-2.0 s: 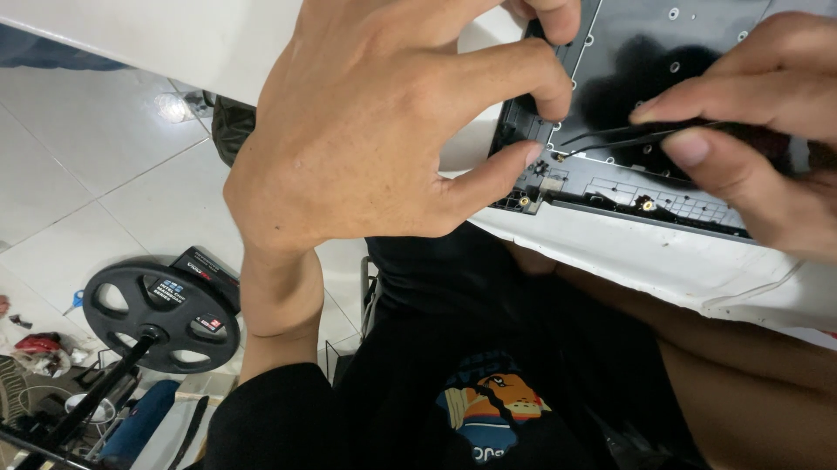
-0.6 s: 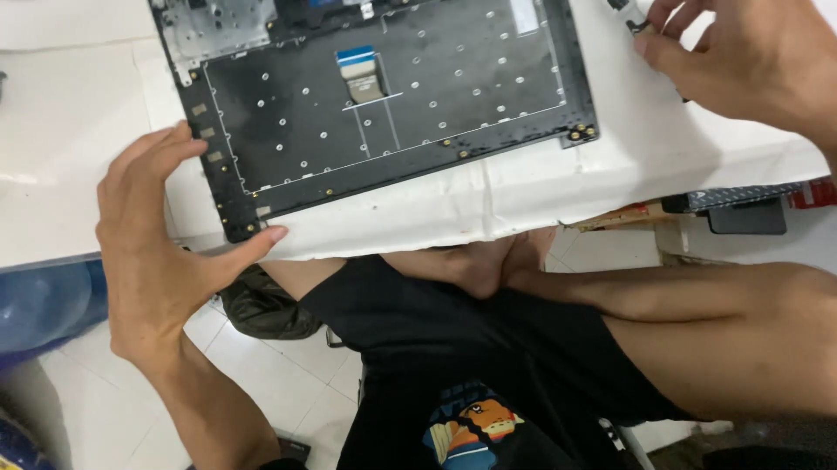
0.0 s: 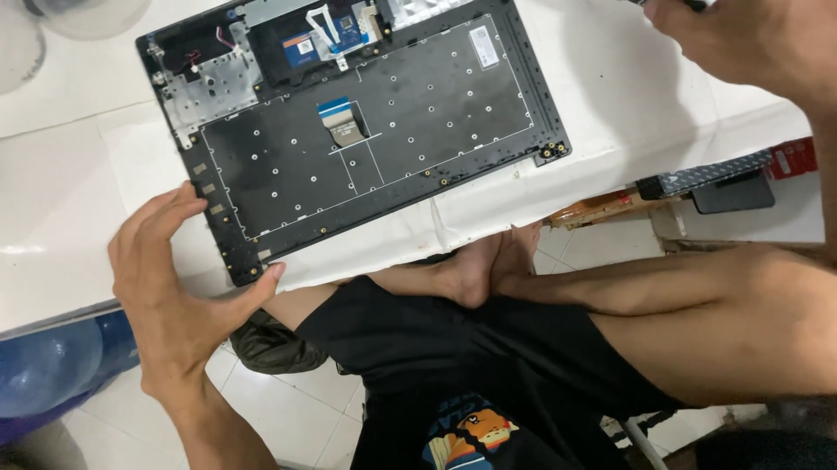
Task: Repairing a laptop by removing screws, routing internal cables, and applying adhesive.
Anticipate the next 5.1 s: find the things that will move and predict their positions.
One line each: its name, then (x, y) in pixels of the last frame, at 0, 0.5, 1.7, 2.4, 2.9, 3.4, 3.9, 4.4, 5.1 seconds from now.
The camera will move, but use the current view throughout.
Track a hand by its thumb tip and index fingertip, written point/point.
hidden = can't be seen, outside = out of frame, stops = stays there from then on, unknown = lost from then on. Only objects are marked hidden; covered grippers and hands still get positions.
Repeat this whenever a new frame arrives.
black curved tweezers: hidden hidden hidden hidden (317, 205) (314, 216) (310, 224) (294, 232) (273, 238)
left hand: (275, 257)/(201, 204) (271, 250)/(164, 218) (289, 266)/(203, 219) (289, 268)/(202, 216) (265, 279)/(229, 225) (227, 275)/(230, 224) (217, 279)/(232, 227) (219, 277)/(231, 228) (228, 282)/(248, 260)
right hand: (650, 2)/(670, 4) (642, 64)/(627, 62) unknown

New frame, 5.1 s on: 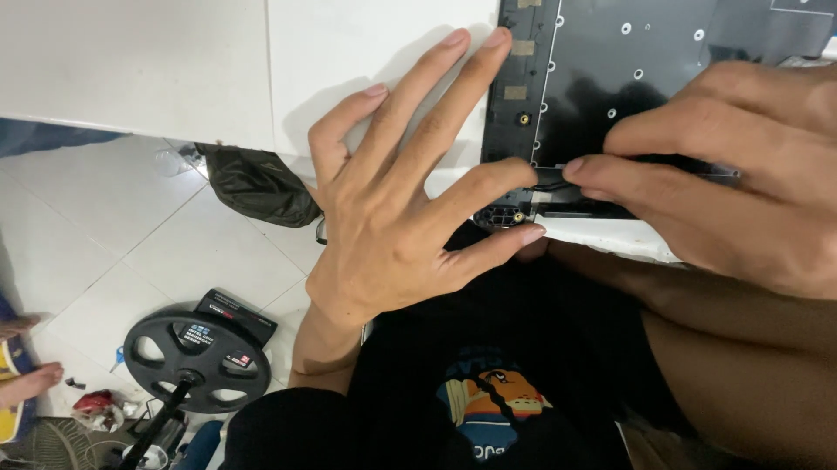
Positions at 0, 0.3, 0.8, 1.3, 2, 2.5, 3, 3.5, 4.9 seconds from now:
right hand: (585, 220)/(566, 155) (592, 216)/(567, 158) (585, 190)/(571, 159) (601, 162)/(575, 147) (589, 167)/(566, 152) (587, 170)/(566, 153) (586, 169)/(570, 153) (586, 181)/(563, 153) (573, 183)/(559, 152)

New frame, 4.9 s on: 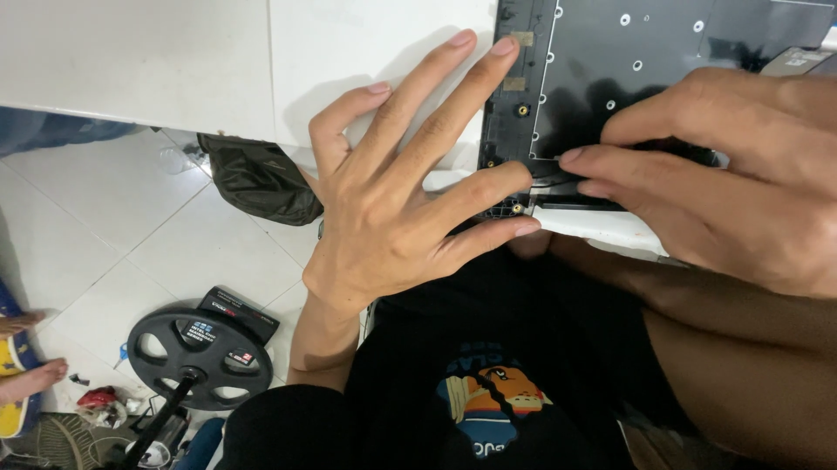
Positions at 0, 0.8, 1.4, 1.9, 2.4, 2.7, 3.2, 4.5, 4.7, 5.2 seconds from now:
black curved tweezers: (621, 170) (627, 170) (628, 172) (628, 172) (570, 80) (570, 80) (570, 80) (570, 80) (570, 80) hidden
left hand: (547, 220)/(516, 178) (546, 225)/(516, 180) (545, 222)/(522, 173) (536, 195)/(518, 179) (543, 210)/(491, 156) (544, 205)/(490, 154) (544, 205)/(488, 156) (541, 199)/(487, 154) (541, 199)/(490, 149) (542, 196)/(483, 152)
right hand: (572, 174)/(559, 143) (593, 167)/(563, 145) (591, 167)/(566, 147) (603, 165)/(569, 146) (571, 167)/(553, 138) (550, 160)/(525, 163) (514, 209)/(539, 160) (536, 180)/(536, 165) (537, 158)/(549, 160) (599, 123)/(542, 156)

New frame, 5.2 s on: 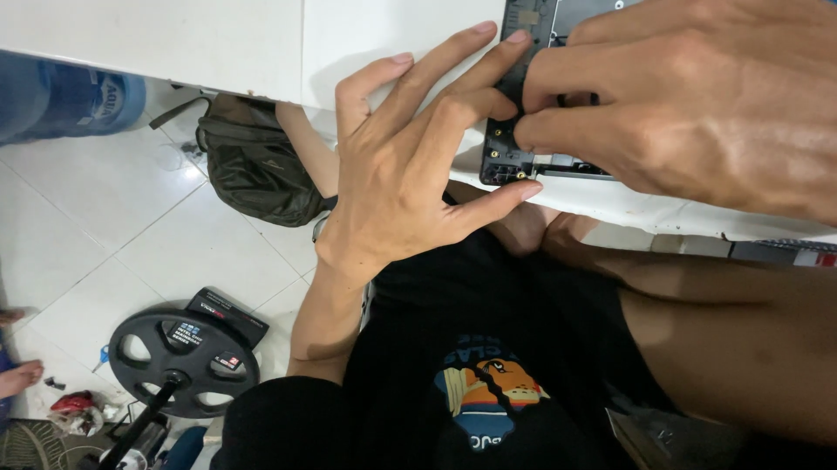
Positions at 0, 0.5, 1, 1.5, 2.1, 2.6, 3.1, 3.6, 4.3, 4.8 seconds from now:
black curved tweezers: hidden hidden hidden hidden (632, 111) (623, 123) (624, 119) (632, 104) (638, 96) (656, 55)
left hand: (550, 160)/(495, 117) (548, 167)/(510, 68) (543, 181)/(503, 141) (538, 168)/(509, 131) (527, 169)/(506, 137) (520, 173)/(508, 142) (523, 171)/(519, 147) (523, 166)/(522, 141) (521, 163)/(521, 143) (524, 170)/(522, 146)
right hand: (602, 97)/(549, 128) (525, 190)/(615, 153) (587, 78)/(556, 103) (645, 66)/(643, 31) (629, 102)/(600, 88) (622, 119)/(589, 100) (622, 113)/(587, 101) (609, 106)/(585, 90) (614, 85)/(588, 90) (656, 58)/(624, 39)

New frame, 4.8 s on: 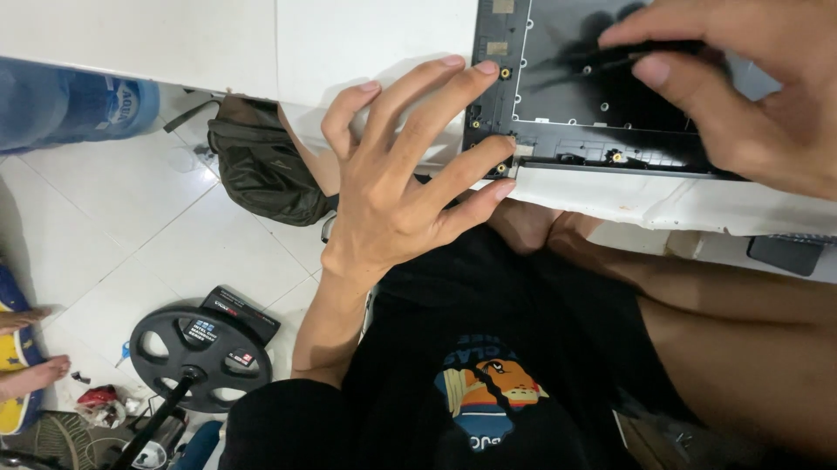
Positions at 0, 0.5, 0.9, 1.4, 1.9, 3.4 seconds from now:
black curved tweezers: (641, 51) (613, 41) (613, 41) (613, 41) (613, 41) hidden
left hand: (507, 170)/(507, 146) (513, 169)/(479, 139) (509, 173)/(489, 140) (509, 176)/(490, 134) (537, 187)/(476, 81) (516, 111)/(471, 12)
right hand: (642, 54)/(610, 35) (544, 229)/(538, 108) (526, 225)/(525, 129) (554, 156)/(529, 125) (518, 138)/(529, 125) (532, 99)/(559, 97)

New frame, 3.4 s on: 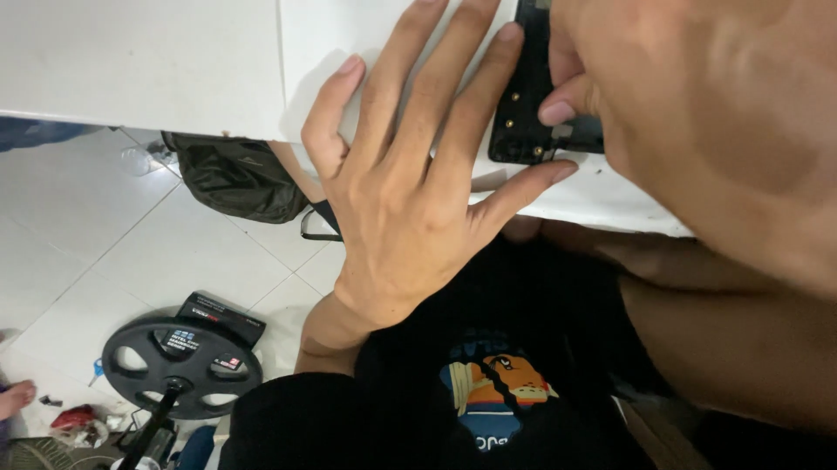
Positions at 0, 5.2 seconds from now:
left hand: (573, 160)/(509, 37) (579, 173)/(550, 102)
right hand: (545, 109)/(573, 106) (749, 217)/(735, 130)

